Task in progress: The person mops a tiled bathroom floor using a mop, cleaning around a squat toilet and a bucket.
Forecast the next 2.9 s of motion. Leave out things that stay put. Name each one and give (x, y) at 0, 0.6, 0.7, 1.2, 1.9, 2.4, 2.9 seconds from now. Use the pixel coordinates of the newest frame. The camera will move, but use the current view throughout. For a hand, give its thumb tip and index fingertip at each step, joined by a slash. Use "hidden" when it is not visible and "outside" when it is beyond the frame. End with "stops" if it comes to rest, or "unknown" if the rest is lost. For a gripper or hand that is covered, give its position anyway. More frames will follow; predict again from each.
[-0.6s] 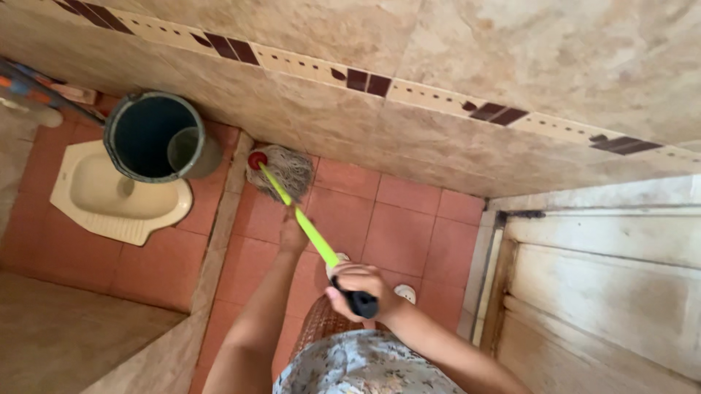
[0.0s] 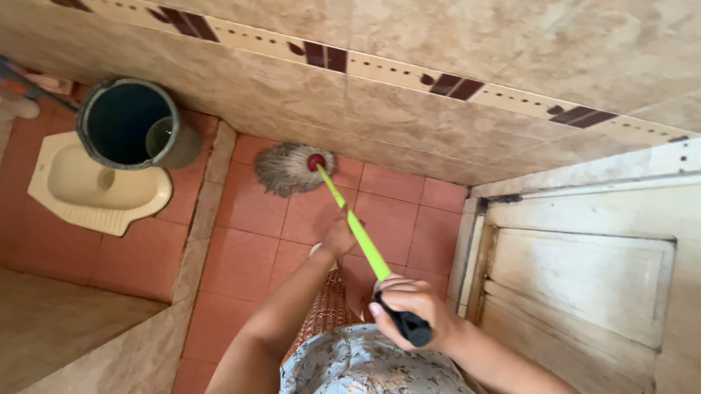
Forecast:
string mop with lime green handle: (348, 213) (485, 244) (497, 247) (516, 262) (352, 225) (262, 239) (333, 262)
left hand: (363, 221)/(344, 203) (478, 252)/(468, 232) (490, 253)/(484, 233) (499, 265)/(497, 252) (355, 227)/(351, 215) (276, 229)/(270, 218) (356, 250)/(355, 243)
right hand: (371, 312)/(392, 325) (486, 321)/(500, 332) (506, 316)/(512, 326) outside/(682, 385) (470, 246)/(469, 260) (286, 286)/(295, 299) (276, 349)/(291, 362)

